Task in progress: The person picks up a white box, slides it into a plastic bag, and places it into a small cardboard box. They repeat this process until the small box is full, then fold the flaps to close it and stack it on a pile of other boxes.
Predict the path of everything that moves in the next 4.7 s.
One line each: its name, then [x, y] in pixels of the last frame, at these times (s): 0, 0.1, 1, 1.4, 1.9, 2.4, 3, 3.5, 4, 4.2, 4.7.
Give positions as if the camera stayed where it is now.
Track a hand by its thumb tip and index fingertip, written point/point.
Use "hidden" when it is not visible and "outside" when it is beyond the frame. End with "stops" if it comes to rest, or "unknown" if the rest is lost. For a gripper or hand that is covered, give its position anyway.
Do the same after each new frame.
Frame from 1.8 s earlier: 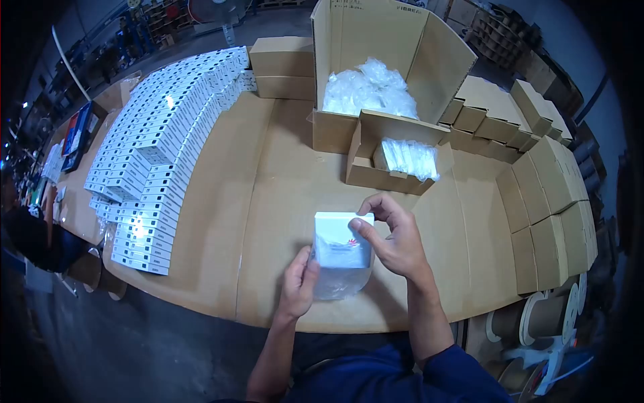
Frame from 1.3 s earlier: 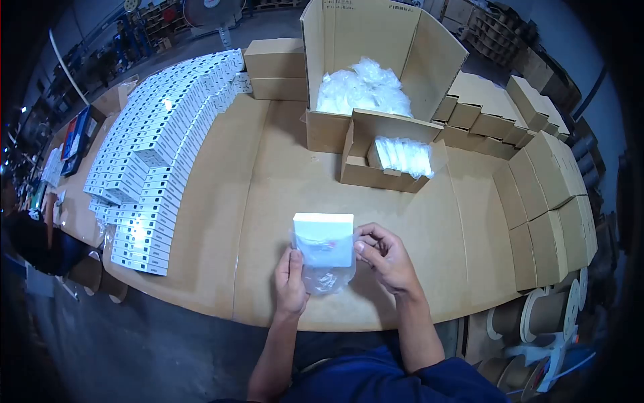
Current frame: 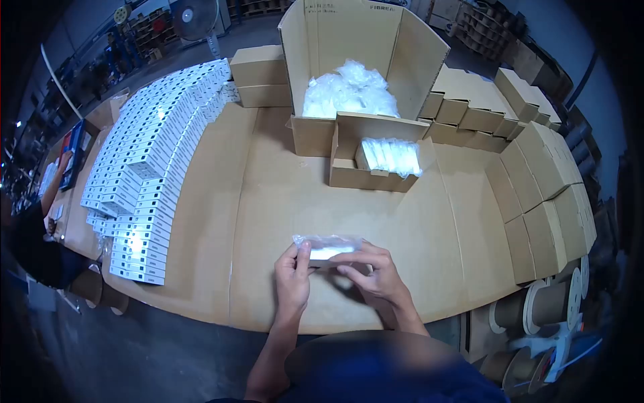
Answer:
white box with logo: [330, 254] [329, 257] [341, 212] [362, 138] [364, 152] stops
clear plastic bag: [329, 250] [328, 250] [336, 212] [361, 136] [364, 148] stops
white box with logo: hidden hidden hidden hidden hidden hidden hidden [143, 174] [203, 140] [310, 102] [401, 71]
left hand: [303, 242]/[318, 242] [302, 243]/[314, 237] [327, 230]/[314, 197] [330, 202]/[333, 165] [329, 202]/[335, 164] [313, 207]/[311, 181] [144, 182]/[130, 162] [140, 183]/[136, 168] [202, 174]/[201, 154] [279, 136]/[291, 113] [357, 120]/[359, 108]
right hand: [340, 271]/[333, 255] [342, 268]/[336, 250] [365, 222]/[365, 212] [373, 157]/[378, 150] [363, 163]/[368, 163] [363, 174]/[368, 152] [185, 172]/[166, 155] [165, 160]/[148, 149] [212, 139]/[204, 134] [322, 108]/[311, 102] [397, 80]/[393, 73]

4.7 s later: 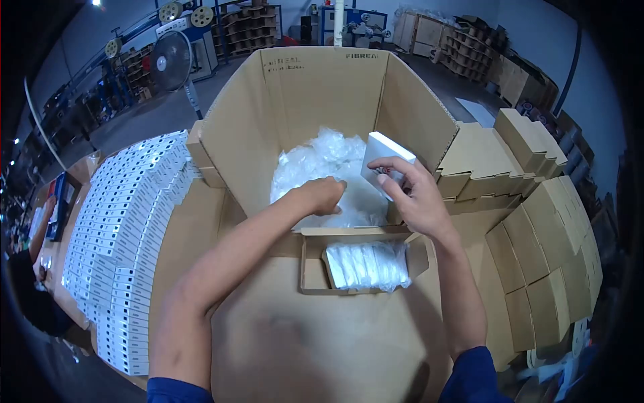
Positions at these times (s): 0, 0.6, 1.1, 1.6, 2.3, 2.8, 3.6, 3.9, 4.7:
white box with logo: [386, 164] [377, 150] [369, 131] [354, 307] [336, 352] [338, 359] [341, 360] [339, 368] [349, 373]
clear plastic bag: hidden [333, 175] [316, 154] [342, 333] [322, 390] [314, 383] [323, 399] [327, 400] [310, 382]
left hand: [335, 210]/[337, 192] [317, 157]/[309, 153] [287, 129]/[287, 128] [292, 342]/[296, 327] [300, 378]/[296, 386] [299, 385]/[297, 374] [310, 395]/[311, 395] [309, 395]/[307, 392] [269, 387]/[234, 341]
right hand: [380, 179]/[375, 167] [352, 171]/[360, 151] [339, 154]/[351, 134] [366, 310]/[363, 329] [346, 364]/[339, 366] [355, 365]/[332, 356] [325, 384]/[332, 377] [329, 390]/[333, 384] [337, 393]/[340, 388]

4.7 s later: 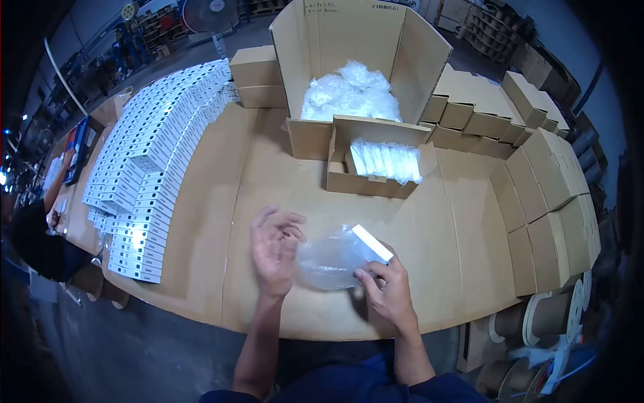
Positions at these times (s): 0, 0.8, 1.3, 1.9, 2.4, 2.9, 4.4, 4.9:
white box with logo: [368, 252] [376, 215] [351, 240] [325, 240] [327, 236] [303, 227] [318, 244] [310, 241]
clear plastic bag: [330, 261] [340, 272] [335, 276] [337, 274] [329, 271] [315, 267] [312, 273] [310, 264]
left hand: [296, 239]/[266, 199] [340, 287]/[328, 262] [335, 284]/[322, 265] [335, 284]/[322, 261] [330, 280]/[318, 250] [288, 251]/[296, 236] [286, 259]/[285, 250] [283, 251]/[282, 248]
right hand: [355, 274]/[358, 270] [387, 232]/[417, 211] [364, 239]/[374, 220] [345, 242]/[327, 241] [347, 229]/[329, 227] [346, 246]/[337, 218] [343, 254]/[343, 249] [346, 255]/[344, 252]

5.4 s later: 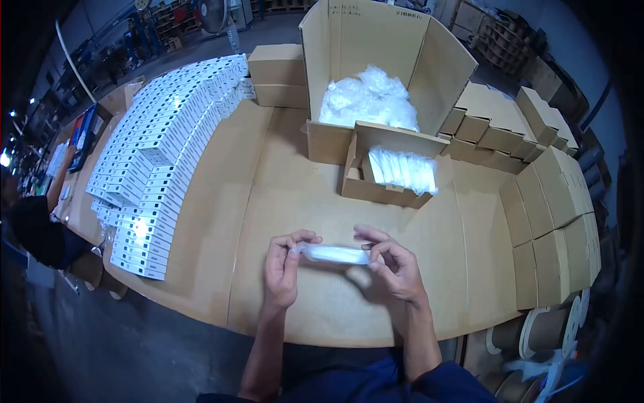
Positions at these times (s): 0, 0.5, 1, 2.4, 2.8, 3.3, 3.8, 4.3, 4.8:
white box with logo: [336, 255] [343, 262] [343, 264] [352, 236] [375, 151] [368, 162] stops
clear plastic bag: [332, 255] [336, 259] [339, 261] [345, 234] [376, 147] [368, 159] stops
left hand: [295, 249]/[297, 243] [304, 245]/[301, 233] [319, 256]/[331, 255] [333, 250]/[327, 219] [338, 212]/[348, 175] [346, 211]/[344, 173] [326, 215]/[328, 179] [152, 172]/[143, 149] [148, 168]/[147, 152]
right hand: [367, 265]/[368, 263] [346, 271]/[355, 245] [362, 258]/[358, 251] [375, 245]/[375, 236] [381, 171]/[387, 165] [367, 171]/[373, 171] [376, 187]/[391, 164] [195, 163]/[175, 143] [178, 151]/[160, 136]

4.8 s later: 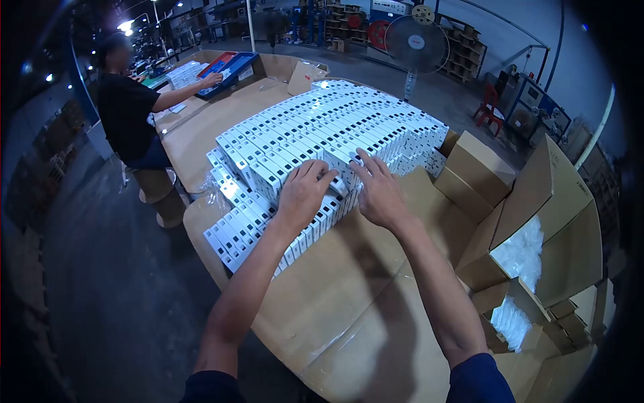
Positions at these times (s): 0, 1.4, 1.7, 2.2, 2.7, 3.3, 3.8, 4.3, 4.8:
white box with logo: [334, 176] [564, 263] [554, 248] [555, 259] [581, 261] [520, 356] [472, 382] [468, 383] [458, 385]
clear plastic bag: hidden [532, 262] [543, 253] [551, 239] [560, 264] [495, 343] [448, 380] [447, 390] [439, 386]
left hand: [323, 187]/[335, 172] [536, 249]/[536, 245] [556, 237]/[553, 232] [562, 214]/[559, 206] [575, 234]/[574, 225] [491, 346]/[489, 334] [434, 368]/[429, 354] [450, 386]/[458, 382] [442, 378]/[437, 373]
right hand: [364, 193]/[354, 163] [553, 269]/[557, 259] [541, 256]/[546, 251] [549, 257]/[546, 261] [567, 268]/[573, 256] [498, 367]/[498, 363] [452, 392]/[452, 390] [447, 393]/[452, 390] [440, 398]/[443, 395]

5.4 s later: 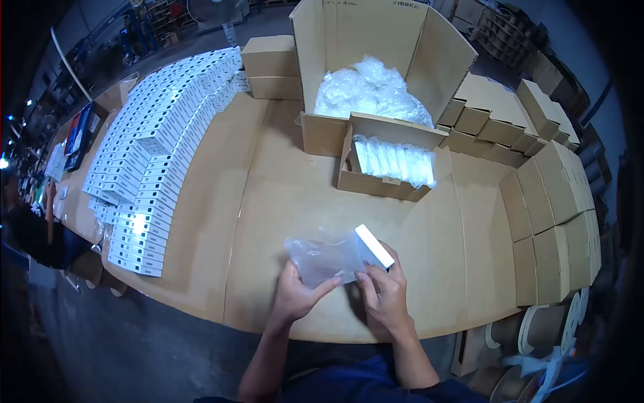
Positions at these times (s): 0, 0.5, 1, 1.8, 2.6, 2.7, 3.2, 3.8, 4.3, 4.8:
white box with logo: [369, 251] [392, 218] [356, 240] [365, 234] [336, 249] [336, 249] [328, 248] [323, 265] [329, 266] [336, 261]
clear plastic bag: [324, 259] [346, 287] [342, 284] [342, 278] [337, 280] [338, 280] [327, 272] [322, 267] [322, 260] [332, 257]
left hand: [340, 285]/[321, 247] [340, 293]/[330, 267] [343, 297]/[336, 276] [339, 295]/[334, 277] [320, 276]/[326, 258] [317, 272]/[324, 256] [301, 261]/[313, 252] [286, 256]/[290, 254] [284, 248]/[287, 238] [312, 252]/[323, 251]
right hand: [359, 274]/[360, 267] [408, 238]/[440, 218] [375, 253]/[400, 235] [377, 234]/[385, 213] [357, 234]/[339, 234] [356, 237]/[339, 233] [354, 252]/[352, 245] [355, 256]/[353, 254] [332, 276]/[338, 249] [359, 250]/[351, 246]

